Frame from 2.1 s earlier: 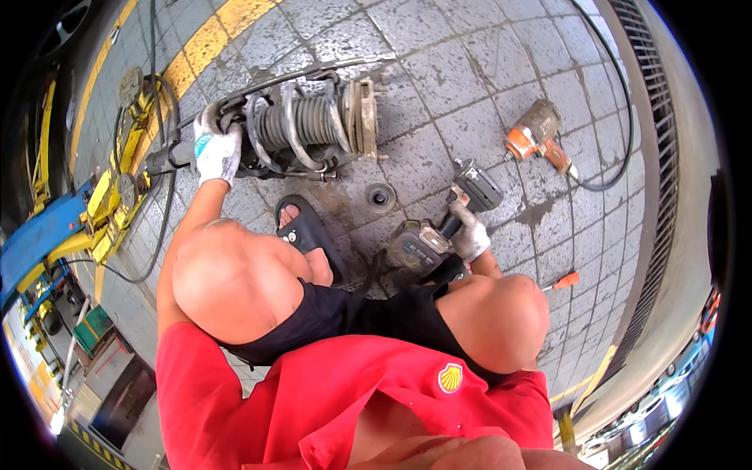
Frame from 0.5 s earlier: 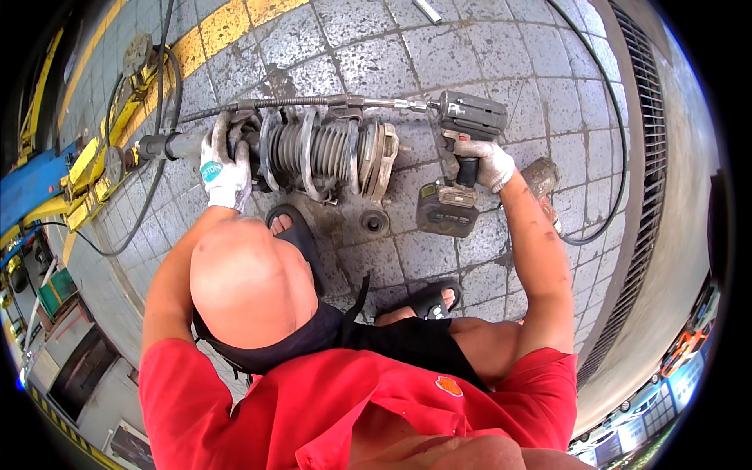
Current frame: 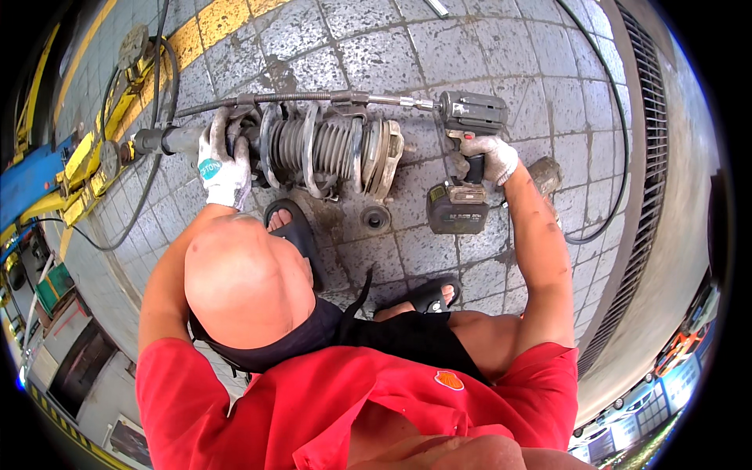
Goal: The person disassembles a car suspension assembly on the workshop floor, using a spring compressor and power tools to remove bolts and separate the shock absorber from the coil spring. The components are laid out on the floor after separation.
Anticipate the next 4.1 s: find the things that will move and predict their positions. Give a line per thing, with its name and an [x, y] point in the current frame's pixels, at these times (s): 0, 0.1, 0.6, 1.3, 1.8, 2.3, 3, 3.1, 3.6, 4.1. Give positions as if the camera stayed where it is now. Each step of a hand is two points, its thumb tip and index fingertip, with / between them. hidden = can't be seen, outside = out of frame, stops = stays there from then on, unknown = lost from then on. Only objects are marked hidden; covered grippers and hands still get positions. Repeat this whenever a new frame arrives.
gray cordless impact wrench: [470, 156] [470, 158] [470, 160] [457, 159] [456, 160] [455, 158] [454, 160] stops
left hand: [239, 138]/[224, 109] [238, 137]/[224, 107] [238, 137]/[223, 106] [239, 134]/[227, 103] [242, 125]/[230, 93] stops
right hand: [462, 148]/[451, 144] [463, 148]/[451, 145] [461, 151]/[445, 145] [448, 156]/[438, 144] stops

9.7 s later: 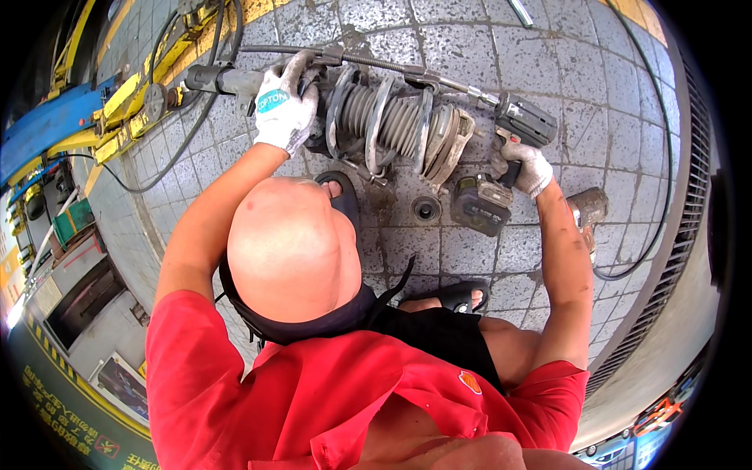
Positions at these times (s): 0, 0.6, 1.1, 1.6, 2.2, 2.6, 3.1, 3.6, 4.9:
gray cordless impact wrench: [508, 162] [507, 163] [508, 165] [529, 166] [520, 200] [521, 211] [545, 287] [564, 320] [564, 320]
orange pneumatic impact wrench: [586, 210] [586, 210] [586, 210] [586, 210] [586, 210] [586, 210] [586, 210] [578, 210] [557, 187]
chrome deep socket: [483, 95] [482, 97] [482, 98] [486, 104] [484, 112] [483, 119] [490, 119] stops
left hand: [310, 85]/[308, 55] [312, 86]/[309, 54] [311, 86]/[306, 54] [310, 86]/[309, 55] [345, 109]/[328, 78] [338, 109]/[321, 98] [330, 120]/[311, 114] [338, 103]/[316, 96] [345, 95]/[311, 88]
right hand: [503, 152]/[501, 146] [503, 154]/[498, 146] [501, 154]/[496, 147] [498, 160]/[492, 154] [502, 156]/[500, 154] [503, 157]/[513, 158] [507, 238]/[512, 234] [574, 233]/[583, 230] [538, 196]/[521, 171]

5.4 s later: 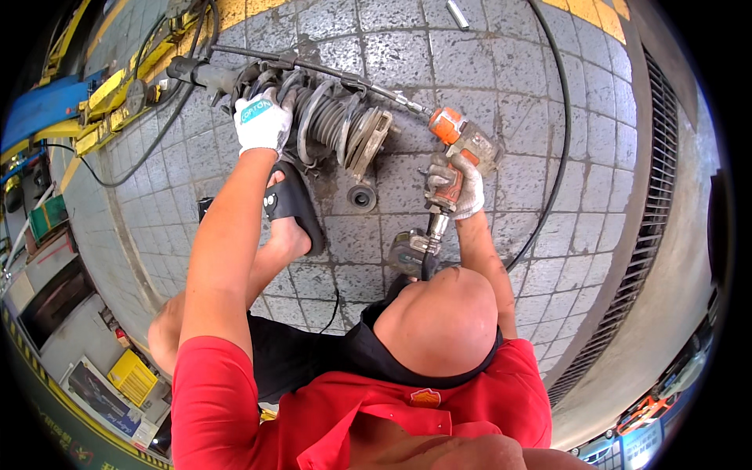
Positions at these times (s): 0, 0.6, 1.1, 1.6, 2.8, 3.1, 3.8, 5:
orange pneumatic impact wrench: [465, 145] [451, 160] [475, 173] [467, 173] [465, 147] [453, 145] [458, 146] [456, 135]
left hand: [291, 95]/[268, 94] [367, 123]/[354, 95] [515, 229]/[528, 208] [494, 238]/[518, 216] [293, 108]/[263, 98] [298, 100]/[267, 98] [312, 128]/[291, 118] [313, 126]/[285, 115]
right hand: [455, 157]/[441, 145] [432, 187]/[422, 170] [441, 215]/[432, 194] [448, 217]/[440, 195] [452, 162]/[442, 147] [444, 161]/[434, 145] [452, 167]/[436, 153] [452, 158]/[438, 147]

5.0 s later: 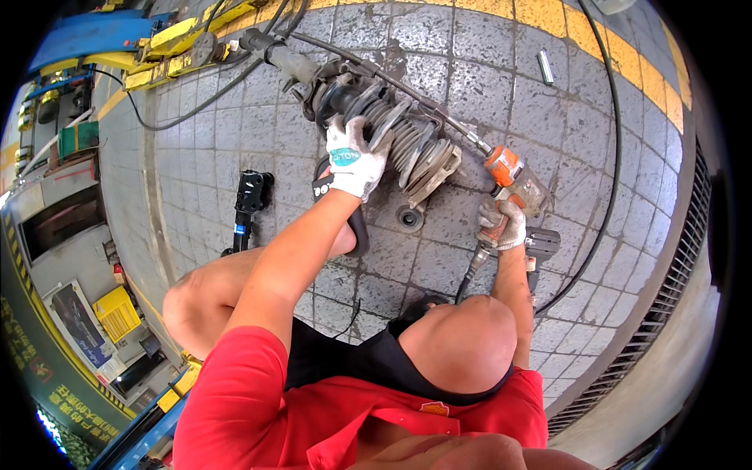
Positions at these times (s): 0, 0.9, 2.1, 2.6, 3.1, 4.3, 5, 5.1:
orange pneumatic impact wrench: [515, 184] [513, 182] [514, 183] [509, 182] [511, 179] [506, 179] [498, 208] [498, 208]
left hand: [385, 136]/[360, 117] [360, 108]/[349, 109] [354, 116]/[354, 104] [354, 115]/[351, 105] [355, 117]/[348, 106] [360, 105]/[345, 107] [365, 105]/[349, 106] [366, 105]/[351, 105]
right hand: [504, 205]/[493, 190] [499, 203]/[488, 187] [498, 202]/[489, 186] [497, 202]/[487, 188] [498, 200]/[489, 188] [494, 194]/[486, 182] [483, 156]/[491, 138] [468, 138]/[477, 127]

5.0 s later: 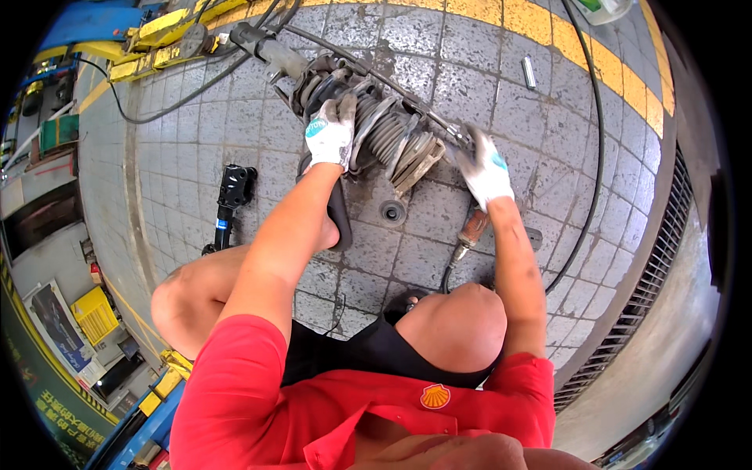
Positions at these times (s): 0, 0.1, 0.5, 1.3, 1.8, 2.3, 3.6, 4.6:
coil spring strut assembly with spring compressors: [358, 112] [361, 112] [357, 117] [362, 95] [361, 97] [370, 94] [367, 85] [368, 91]
chrome deep socket: [459, 134] [456, 131] [509, 153] [396, 196] [386, 188] [401, 196] [439, 170] [427, 187]
left hand: [356, 101]/[339, 103] [357, 102]/[341, 101] [357, 95]/[346, 100] [396, 70]/[388, 83] [385, 80]/[378, 90] [380, 69]/[375, 81] [363, 68]/[363, 71] [371, 82]/[367, 85]
right hand: [467, 154]/[476, 138] [453, 137]/[462, 127] [497, 172]/[503, 175] [393, 207]/[401, 207] [385, 199]/[392, 204] [425, 208]/[432, 209] [457, 234]/[469, 229] [452, 243]/[440, 228]

